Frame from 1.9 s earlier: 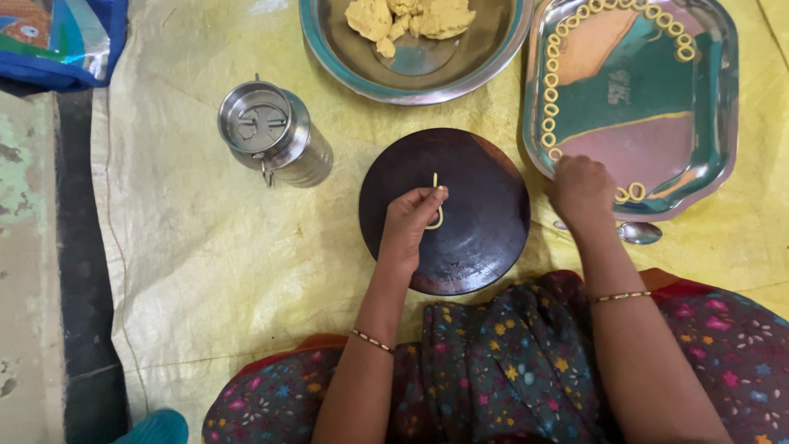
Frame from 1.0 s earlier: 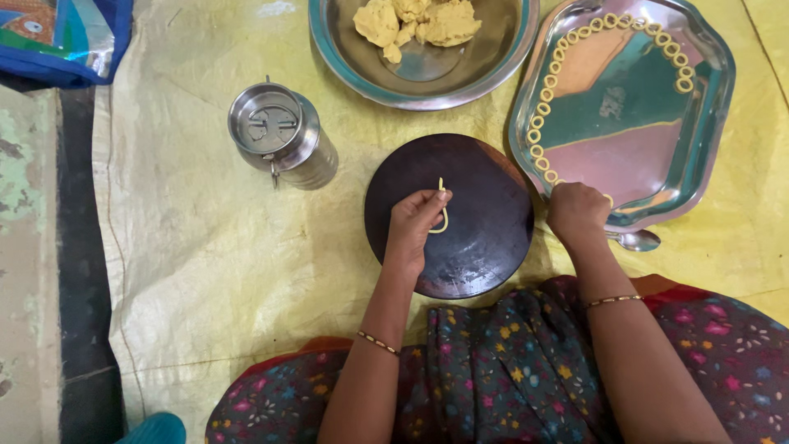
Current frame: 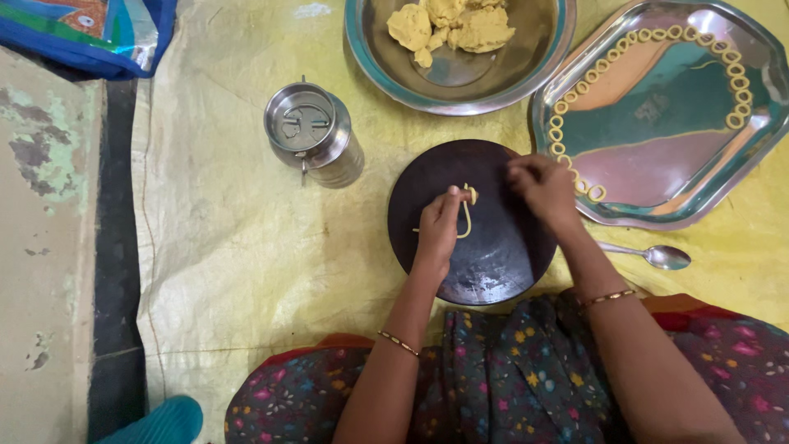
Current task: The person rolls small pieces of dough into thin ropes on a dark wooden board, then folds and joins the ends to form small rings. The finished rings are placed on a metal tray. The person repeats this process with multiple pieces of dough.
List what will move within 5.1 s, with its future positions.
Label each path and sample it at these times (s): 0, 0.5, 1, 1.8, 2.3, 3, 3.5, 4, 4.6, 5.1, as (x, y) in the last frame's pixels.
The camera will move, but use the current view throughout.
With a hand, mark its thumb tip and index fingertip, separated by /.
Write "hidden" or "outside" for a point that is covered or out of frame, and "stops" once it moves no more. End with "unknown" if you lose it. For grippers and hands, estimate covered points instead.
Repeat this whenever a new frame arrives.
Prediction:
small dough ring: (472, 195) (477, 189) (472, 213) (565, 204) (612, 199) (610, 198) stops
thin dough rope: (467, 224) (467, 224) (467, 224) (467, 224) (467, 224) (467, 224) (467, 224) (469, 226) (466, 224) (483, 212)
left hand: (455, 190)/(473, 198) (478, 199)/(477, 193) (462, 194)/(460, 190) (457, 196)/(454, 191) (456, 196)/(454, 191) (457, 197)/(455, 192) (443, 190)/(442, 187) (434, 189)/(433, 185) (449, 195)/(447, 190) (475, 210)/(475, 202)
right hand: (514, 171)/(513, 166) (487, 188)/(481, 187) (490, 200)/(489, 190) (583, 170)/(588, 165) (617, 197)/(622, 195) (618, 197)/(620, 192) (595, 167)/(597, 159) (480, 189)/(467, 181) (501, 218)/(496, 210) (507, 208)/(508, 202)

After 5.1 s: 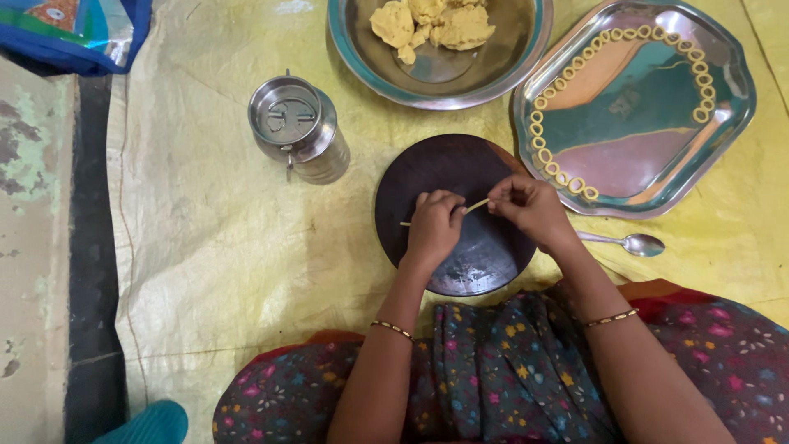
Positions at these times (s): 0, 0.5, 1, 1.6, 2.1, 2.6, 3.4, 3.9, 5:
thin dough rope: (470, 208) (468, 202) (466, 202) hidden hidden hidden hidden (459, 225) (459, 225)
left hand: (462, 207)/(462, 199) (465, 209)/(463, 209) (461, 204)/(461, 207) (458, 192)/(462, 190) (459, 195)/(462, 191) (458, 194)/(461, 191) (460, 199)/(463, 201) (452, 200)/(446, 187) (463, 200)/(467, 201)
right hand: (493, 205)/(493, 198) (495, 190)/(495, 179) (496, 184)/(500, 164) (470, 201)/(471, 180) (470, 197)/(474, 178) (468, 195)/(473, 182) (470, 200)/(466, 193) (474, 194)/(473, 174) (473, 197)/(467, 174)

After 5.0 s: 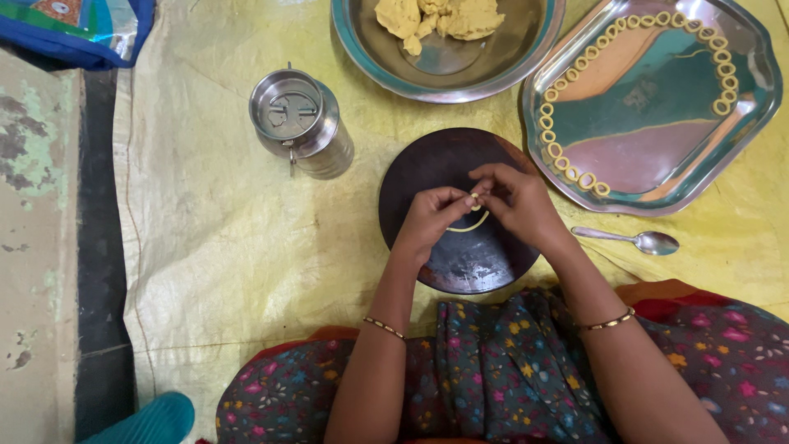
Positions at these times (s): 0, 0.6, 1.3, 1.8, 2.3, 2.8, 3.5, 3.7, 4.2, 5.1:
small dough ring: (475, 201) (474, 200) (465, 199) (459, 193) (452, 188) (452, 185) (453, 192) (456, 191) (465, 192) (609, 176)
left hand: (470, 201)/(475, 203) (465, 195)/(473, 201) (460, 195)/(466, 198) (451, 189)/(461, 192) (445, 187)/(451, 189) (452, 193)/(455, 185) (445, 182)/(454, 189) (449, 183)/(458, 189) (470, 197)/(462, 196) (454, 189)/(452, 189)
right hand: (481, 199)/(475, 175) (481, 197)/(476, 177) (485, 190)/(481, 166) (483, 191)/(481, 169) (480, 195)/(480, 174) (477, 193)/(479, 177) (475, 194)/(477, 178) (474, 192)/(472, 180) (479, 187)/(469, 183) (610, 176)/(616, 168)

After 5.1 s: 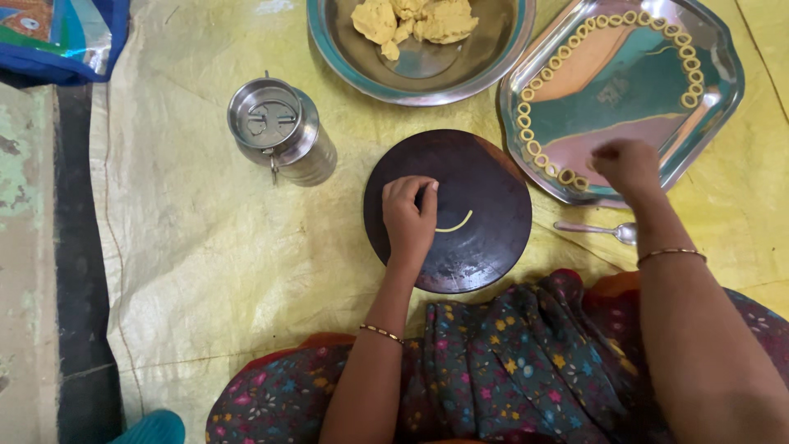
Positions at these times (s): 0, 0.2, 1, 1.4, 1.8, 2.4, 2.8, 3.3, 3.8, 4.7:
small dough ring: (590, 163) (603, 181) stops
right hand: (592, 162)/(597, 154) (606, 179)/(607, 171) (602, 182)/(601, 169) (590, 191)/(600, 162) (583, 189)/(603, 159) (604, 179)/(589, 173) (601, 188)/(584, 183) (601, 186)/(585, 179) (617, 186)/(602, 185) (609, 185)/(601, 181)

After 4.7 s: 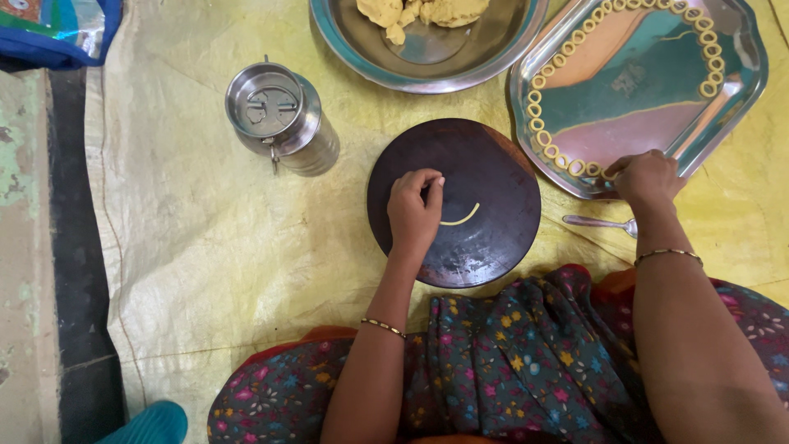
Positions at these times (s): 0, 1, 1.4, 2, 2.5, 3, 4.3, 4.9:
right hand: (618, 176)/(610, 172) (592, 174)/(578, 169) (590, 174)/(578, 166) (591, 171)/(577, 168) (583, 167)/(573, 158) (580, 167)/(565, 161) (566, 160)/(555, 155) (570, 156)/(562, 150)

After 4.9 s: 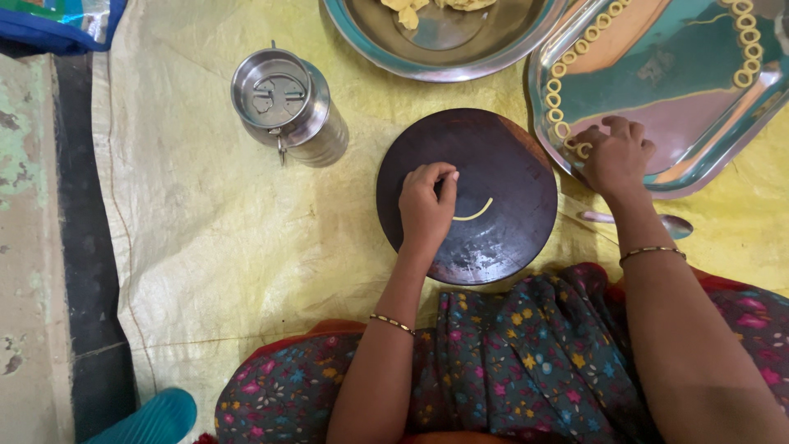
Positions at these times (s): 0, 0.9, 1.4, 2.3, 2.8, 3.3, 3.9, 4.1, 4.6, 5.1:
thin dough rope: (471, 217) (464, 219) (471, 213) (477, 186) (466, 162) (460, 169) (466, 172) (465, 173) (466, 183) (466, 189)
left hand: (454, 173)/(453, 172) (414, 160)/(412, 158) (450, 185)/(447, 182) (452, 175)/(476, 185) (456, 175)/(461, 172) (453, 173)/(456, 168) (460, 175)/(463, 171) (460, 177)/(463, 174) (456, 179)/(463, 182) (458, 181)/(462, 185)
right hand: (587, 149)/(579, 142) (496, 204)/(485, 191) (504, 202)/(499, 193) (501, 170)/(498, 157) (499, 158)/(496, 148) (476, 174)/(472, 155) (470, 175)/(475, 151) (469, 176)/(472, 158) (473, 185)/(462, 170) (471, 187)/(464, 177)

